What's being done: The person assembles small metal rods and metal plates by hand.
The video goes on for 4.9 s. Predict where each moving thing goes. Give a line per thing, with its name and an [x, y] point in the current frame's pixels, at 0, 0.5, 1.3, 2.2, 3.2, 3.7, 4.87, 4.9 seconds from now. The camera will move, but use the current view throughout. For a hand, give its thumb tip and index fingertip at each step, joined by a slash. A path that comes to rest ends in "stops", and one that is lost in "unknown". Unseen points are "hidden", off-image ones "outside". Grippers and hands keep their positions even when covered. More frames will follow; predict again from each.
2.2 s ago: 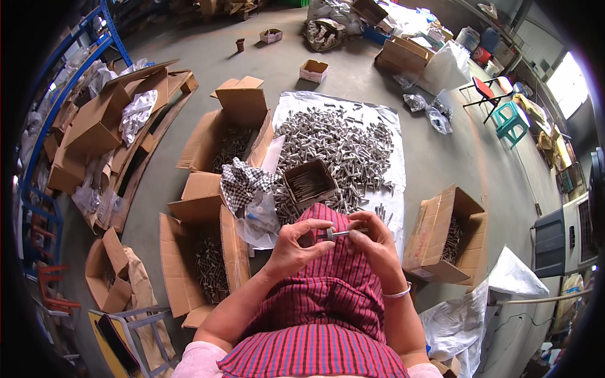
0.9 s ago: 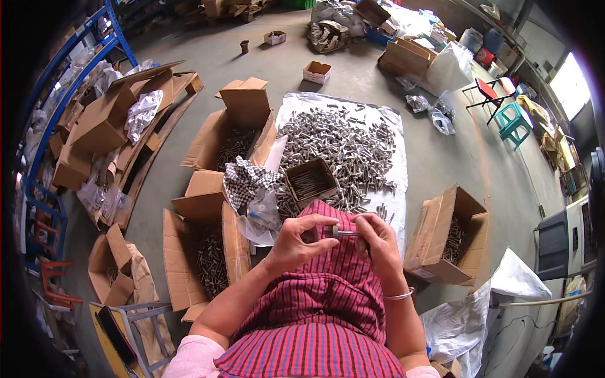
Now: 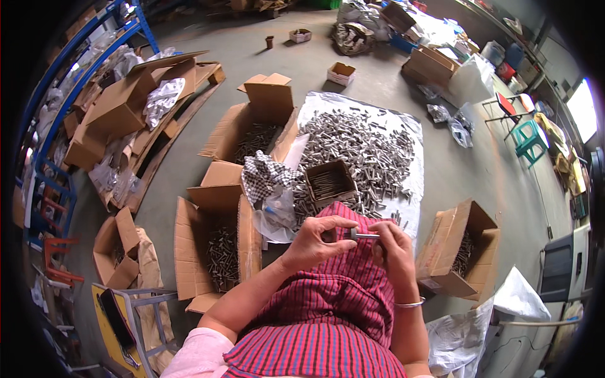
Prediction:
round metal disc with hole: [354, 233] [370, 227] [373, 228] [377, 228] [384, 225] [389, 227] [366, 234] [367, 233]
thin steel rod: [370, 236] [385, 230] [388, 234] [392, 235] [400, 231] [403, 237] [388, 241] [389, 240]
left hand: [353, 244]/[357, 226] [369, 237]/[372, 221] [372, 237]/[375, 221] [374, 237]/[377, 221] [385, 235]/[386, 220] [389, 235]/[389, 222] [367, 226]/[370, 230] [366, 226]/[369, 230]
right hand: [384, 227]/[375, 226] [402, 220]/[394, 220] [397, 226]/[391, 222] [406, 224]/[398, 222] [412, 229]/[407, 226] [414, 234]/[410, 230] [400, 248]/[399, 242] [400, 247]/[399, 241]

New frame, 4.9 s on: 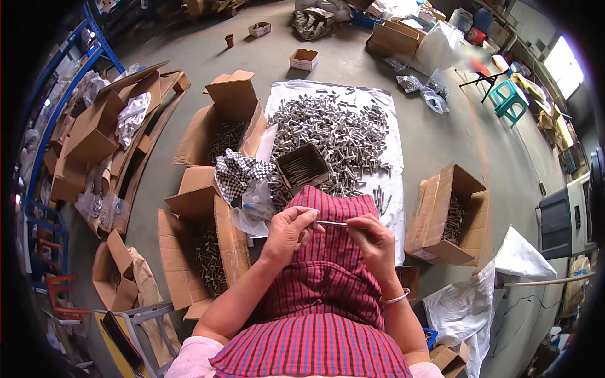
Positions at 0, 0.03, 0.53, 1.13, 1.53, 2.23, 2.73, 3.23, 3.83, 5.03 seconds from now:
round metal disc with hole: [311, 220] [312, 218] [274, 233] [278, 224] [279, 216] [286, 217] [286, 217] [284, 216] [282, 229] [331, 165]
thin steel rod: [337, 225] [338, 223] [331, 230] [308, 223] [308, 219] [313, 224] [312, 226] [310, 227] [310, 234] [396, 190]
left hand: [310, 211]/[316, 215] [309, 211]/[315, 215] [276, 220]/[284, 209] [275, 228]/[286, 201] [275, 220]/[283, 196] [278, 216]/[290, 208] [278, 216]/[291, 211] [279, 217]/[289, 208] [281, 216]/[293, 221] [327, 156]/[331, 163]
right hand: [352, 230]/[349, 224] [353, 229]/[350, 223] [344, 237]/[342, 231] [320, 227]/[317, 220] [321, 222]/[318, 218] [328, 229]/[328, 225] [326, 233]/[326, 227] [320, 234]/[323, 229] [322, 231]/[326, 247] [396, 187]/[398, 187]

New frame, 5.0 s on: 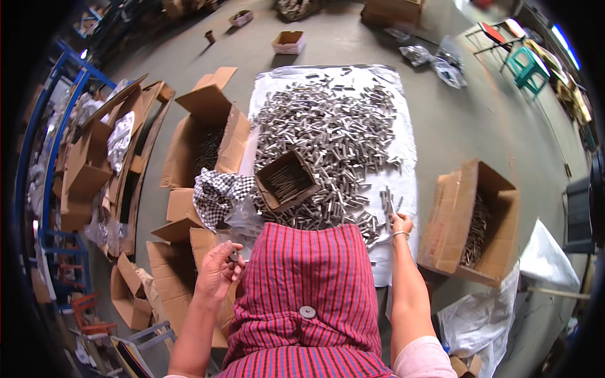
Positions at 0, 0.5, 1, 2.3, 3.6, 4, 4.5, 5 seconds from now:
round metal disc with hole: [234, 254] [202, 244] [162, 253] [160, 246] [151, 293] [169, 368] outside outside
bunch of steel rods: hidden hidden hidden [255, 182] [267, 268] [274, 347] [279, 352] [279, 352]
left hand: [224, 242]/[237, 247] [196, 233]/[205, 239] [157, 245]/[166, 248] [155, 239]/[164, 241] [144, 285]/[154, 288] [158, 360]/[169, 363] outside outside
right hand: [392, 214]/[395, 213] [300, 174]/[299, 171] [218, 194]/[217, 189] [217, 183]/[220, 182] [157, 280]/[162, 275] outside outside outside

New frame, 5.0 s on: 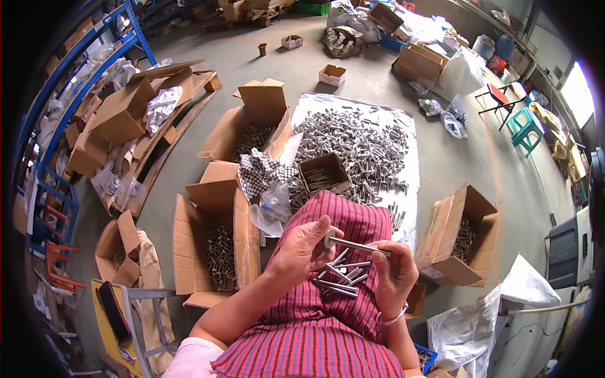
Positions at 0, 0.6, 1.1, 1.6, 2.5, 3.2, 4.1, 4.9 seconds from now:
round metal disc with hole: [329, 239] [323, 229] [333, 218] [327, 225] hidden hidden [316, 230] [314, 230]
thin steel rod: [359, 247] [349, 236] [353, 231] [350, 231] [361, 228] [349, 235] hidden hidden
left hand: [319, 216]/[339, 235] [323, 209]/[334, 228] [330, 212]/[337, 214] [329, 217]/[332, 226] [325, 209]/[325, 216] [309, 212]/[311, 217] [314, 217]/[324, 227] [315, 232]/[321, 220]
right hand: [374, 253]/[381, 247] [362, 241]/[366, 243] [372, 235]/[368, 246] [371, 233]/[366, 246] [373, 232]/[376, 231] [342, 243]/[350, 240] [353, 242]/[356, 237] [350, 239]/[346, 258]

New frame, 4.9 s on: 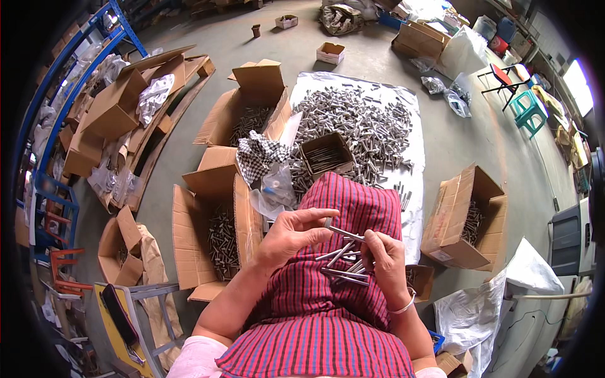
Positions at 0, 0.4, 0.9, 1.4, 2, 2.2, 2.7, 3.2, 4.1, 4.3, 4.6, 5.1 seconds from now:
round metal disc with hole: [328, 224] [328, 230] hidden hidden [311, 228] [313, 228] [317, 227] hidden hidden [329, 220] [326, 224] hidden
thin steel rod: hidden hidden hidden [345, 253] [338, 255] [354, 244] [340, 231] [341, 236] [348, 232] stops
left hand: [329, 228]/[335, 211] [329, 226]/[333, 225] [330, 218]/[333, 224] [319, 214]/[323, 221] [309, 213]/[315, 220] [311, 212]/[320, 222] [315, 213]/[323, 224] [318, 220]/[326, 222] [326, 216]/[334, 220] [328, 223]/[334, 213] [328, 225]/[332, 217] [330, 215]/[334, 225]
right hand: [370, 232]/[365, 255] [370, 235]/[370, 257] [375, 239]/[375, 240] [363, 234]/[365, 229] [350, 254]/[346, 248] [348, 241]/[348, 234] [349, 239]/[349, 231] [348, 240]/[348, 234] [356, 243]/[358, 235] [354, 243]/[358, 236] [351, 244]/[355, 238] [358, 238]/[360, 233]

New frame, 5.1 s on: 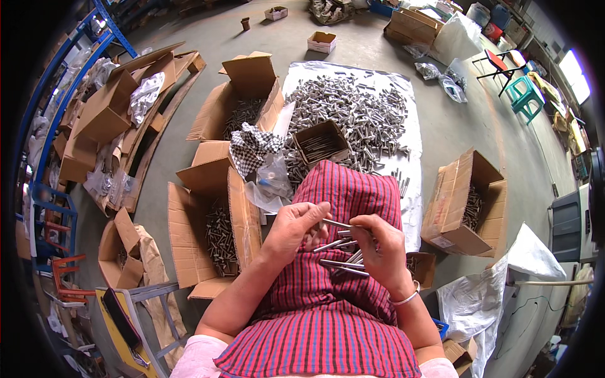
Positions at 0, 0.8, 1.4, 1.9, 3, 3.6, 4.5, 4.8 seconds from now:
round metal disc with hole: hidden hidden [295, 215] [301, 219] [307, 222] hidden hidden hidden
thin steel rod: [329, 246] [329, 246] [334, 235] [336, 235] [326, 228] [336, 222] [353, 223] [357, 220]
right hand: [354, 229]/[356, 223] [355, 219]/[357, 217] [335, 239]/[335, 231] [348, 232]/[334, 222] [336, 238]/[339, 232] [347, 221]/[340, 231] [364, 218]/[365, 211] [361, 223]/[367, 217]

